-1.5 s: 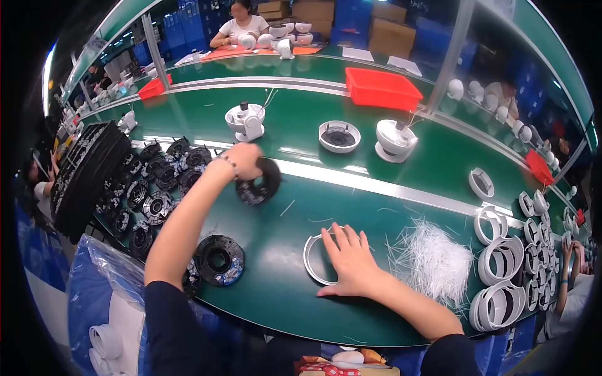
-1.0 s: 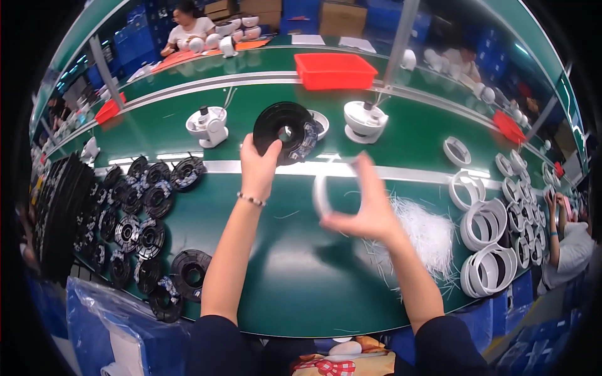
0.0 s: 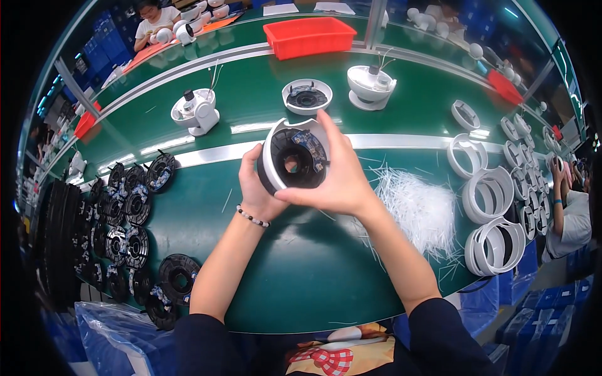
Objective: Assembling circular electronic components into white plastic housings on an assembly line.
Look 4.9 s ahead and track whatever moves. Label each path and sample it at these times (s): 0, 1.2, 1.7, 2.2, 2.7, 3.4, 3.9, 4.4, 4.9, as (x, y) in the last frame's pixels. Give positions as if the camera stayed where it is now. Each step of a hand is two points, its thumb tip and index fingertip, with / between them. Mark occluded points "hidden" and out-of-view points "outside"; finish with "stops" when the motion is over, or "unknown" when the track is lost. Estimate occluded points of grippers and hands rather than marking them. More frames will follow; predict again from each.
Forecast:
black circuit disc: (292, 162) (295, 170) (319, 136) (189, 102) (212, 114) stops
white housing ring: (295, 157) (294, 167) (320, 131) (190, 102) (212, 113) stops
black circuit disc: (161, 173) (161, 173) (161, 173) (161, 173) (161, 173) (158, 180) (174, 163) (298, 143) (318, 128)
white housing ring: (468, 155) (468, 155) (468, 155) (467, 152) (470, 161) (291, 224) (273, 247) (329, 138) (331, 125)
left hand: (257, 144)/(289, 135) (258, 136)/(307, 137) (239, 122)/(265, 111) (158, 111)/(170, 102) (190, 118)/(182, 129) (178, 171)/(162, 147) (198, 136)/(192, 128) (296, 136)/(297, 122) (313, 130)/(314, 114)
right hand: (287, 192)/(326, 112) (294, 205)/(313, 122) (289, 186)/(328, 104) (450, 139)/(462, 143) (458, 147)/(463, 150) (300, 260)/(305, 256) (287, 284)/(268, 214) (308, 161)/(368, 112) (306, 164)/(377, 95)

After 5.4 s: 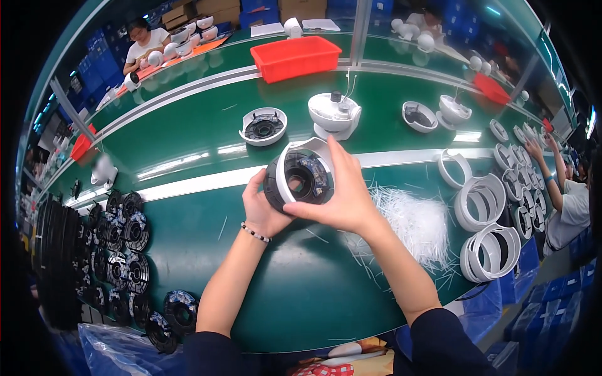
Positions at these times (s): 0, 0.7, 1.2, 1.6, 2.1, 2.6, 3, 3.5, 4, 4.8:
black circuit disc: (297, 180) (292, 191) (292, 197) (288, 184) (279, 152) (246, 135) (233, 147) stops
white housing ring: (306, 175) (292, 187) (291, 194) (288, 182) (276, 149) (247, 134) (233, 146) stops
black circuit disc: (181, 311) (181, 311) (181, 311) (181, 311) (181, 311) (181, 311) (181, 311) (175, 306) (235, 234) (251, 224)
white housing ring: (454, 169) (454, 169) (454, 169) (454, 169) (454, 169) (456, 172) (459, 110) (277, 224) (276, 267) (255, 223)
left hand: (262, 168)/(295, 161) (263, 167)/(297, 162) (257, 162)/(304, 164) (253, 167)/(283, 152) (231, 149)/(245, 141) (224, 131)/(228, 132) (164, 231)/(174, 214) (173, 292)/(175, 277) (238, 221)/(246, 200) (240, 203)/(241, 195)
right hand: (292, 210)/(335, 139) (284, 220)/(315, 153) (291, 230)/(307, 154) (269, 213)/(312, 151) (318, 160)/(346, 122) (447, 176)/(448, 168) (445, 114)/(450, 114) (300, 248)/(300, 245) (289, 292)/(275, 234) (254, 252)/(283, 181)

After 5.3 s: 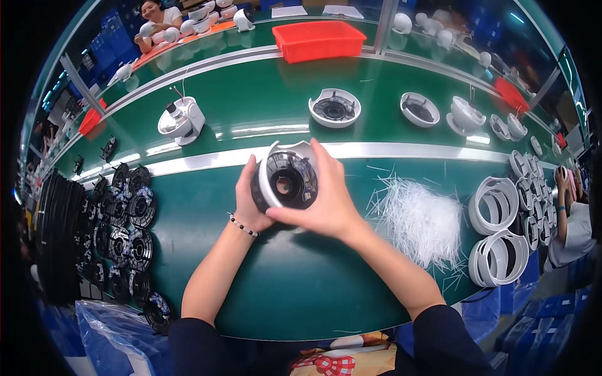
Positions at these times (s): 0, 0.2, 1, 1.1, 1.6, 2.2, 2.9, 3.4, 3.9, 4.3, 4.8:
black circuit disc: (285, 183) (285, 182) (292, 169) (316, 146) (416, 121) stops
white housing ring: (289, 178) (285, 179) (291, 167) (317, 143) (416, 120) stops
black circuit disc: (142, 207) (142, 207) (142, 207) (142, 207) hidden hidden (142, 208) (202, 197) (262, 174) (276, 176) (264, 208)
white housing ring: (495, 203) (495, 203) (495, 203) (495, 203) (492, 204) (446, 180) (298, 242) (277, 227) (282, 177) (286, 174) (263, 204)
left hand: (252, 155)/(289, 153) (256, 158)/(291, 152) (265, 148)/(297, 143) (264, 130)/(287, 126) (262, 96)/(253, 97) (214, 101)/(193, 77) (146, 211)/(136, 195) (204, 191)/(186, 170) (253, 176)/(248, 175) (255, 179)/(262, 170) (236, 174)/(274, 171)
right hand: (278, 212)/(321, 141) (276, 214)/(317, 147) (281, 210)/(322, 135) (298, 199)/(344, 130) (497, 176)/(502, 172) (455, 147)/(462, 148) (303, 274)/(290, 199) (278, 263)/(289, 182) (266, 200)/(309, 152) (272, 209)/(315, 141) (260, 247)/(281, 162)

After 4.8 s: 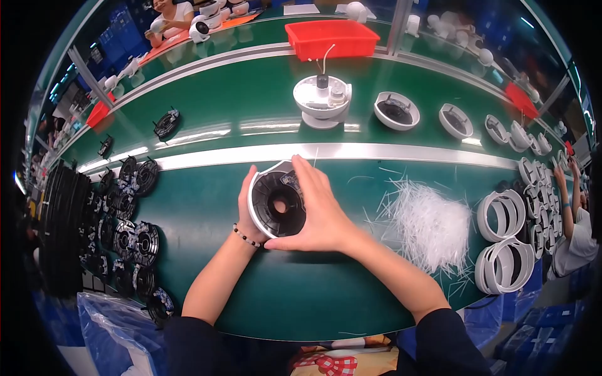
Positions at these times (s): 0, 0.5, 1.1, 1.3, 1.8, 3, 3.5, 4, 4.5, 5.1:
black circuit disc: (280, 203) (288, 198) (289, 196) (293, 176) (281, 110) (389, 116) stops
white housing ring: (279, 199) (287, 195) (288, 194) (305, 175) (283, 110) (389, 115) stops
black circuit disc: (167, 123) (167, 123) (167, 123) (167, 123) (167, 123) (236, 125) (251, 136) (265, 152) (273, 150) (273, 151)
white housing ring: (502, 214) (502, 214) (502, 214) (502, 214) (502, 214) (285, 242) (310, 168) (279, 147) stops
left hand: (253, 167)/(291, 166) (245, 163)/(297, 162) (255, 176)/(295, 158) (248, 156)/(279, 145) (261, 103)/(266, 101) (231, 124)/(220, 109) (250, 134)/(242, 116) (244, 127)/(283, 122) (242, 132)/(286, 125) (242, 126)/(289, 126)
right hand: (274, 242)/(300, 156) (278, 234)/(310, 153) (281, 241)/(316, 147) (282, 230)/(317, 147) (526, 201)/(529, 196) (293, 224)/(291, 204) (292, 199)/(325, 135) (269, 175)/(314, 111) (264, 181)/(310, 117) (268, 185)/(303, 113)

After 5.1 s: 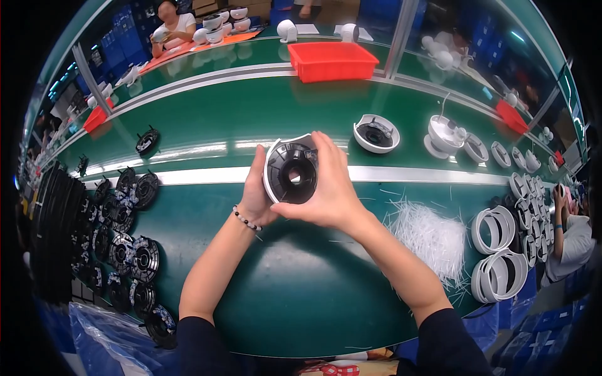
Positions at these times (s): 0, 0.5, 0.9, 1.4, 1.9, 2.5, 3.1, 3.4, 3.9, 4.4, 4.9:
black circuit disc: (294, 173) (274, 150) (282, 126) (418, 136) stops
white housing ring: (293, 170) (276, 147) (283, 125) (418, 135) stops
black circuit disc: (161, 326) (161, 326) (161, 326) (161, 326) (161, 326) (202, 305) (220, 267) (226, 246) (304, 206) (295, 205) (289, 223)
white housing ring: (495, 228) (495, 228) (495, 228) (495, 193) (306, 269) (312, 289) (312, 278) (311, 256) (323, 195) (301, 199) (287, 218)
left hand: (256, 144)/(304, 146) (253, 137)/(268, 132) (226, 114)/(227, 115) (171, 142)/(168, 133) (143, 309)/(128, 296) (210, 296)/(185, 297) (218, 261)/(206, 234) (229, 232)/(213, 222) (293, 189)/(303, 185) (257, 170)/(299, 172) (263, 179)/(299, 178)
right hand: (282, 207)/(319, 134) (321, 180)/(350, 124) (491, 194)/(495, 183) (507, 175)/(508, 172) (318, 224)/(317, 219) (319, 254)/(325, 249) (316, 300)/(301, 233) (313, 275)/(322, 202) (302, 201)/(344, 151) (292, 222)/(321, 149) (293, 243)/(298, 167)

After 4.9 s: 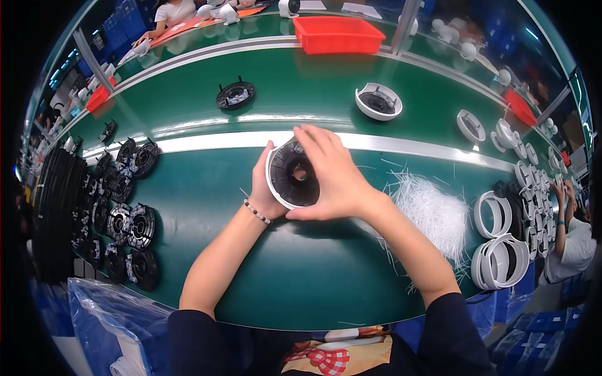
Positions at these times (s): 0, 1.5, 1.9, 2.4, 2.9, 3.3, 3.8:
black circuit disc: (296, 174) (277, 116) (218, 104) (235, 77) stops
white housing ring: (294, 172) (279, 114) (221, 103) (236, 76) stops
black circuit disc: (236, 95) (236, 95) (236, 95) (297, 88) (303, 83) (251, 113) (220, 113)
white housing ring: (493, 214) (493, 214) (494, 211) (498, 208) (441, 177) (325, 232) (310, 230)
left hand: (270, 141)/(307, 141) (229, 110)/(239, 109) (186, 101)/(194, 101) (290, 89)/(275, 81) (296, 90)/(287, 82) (250, 118)/(244, 110) (236, 112)/(233, 107)
right hand: (298, 208)/(307, 129) (419, 124)/(433, 89) (490, 203)/(498, 183) (512, 193)/(511, 193) (446, 153)/(444, 150) (320, 206)/(318, 202) (304, 261)/(308, 187)

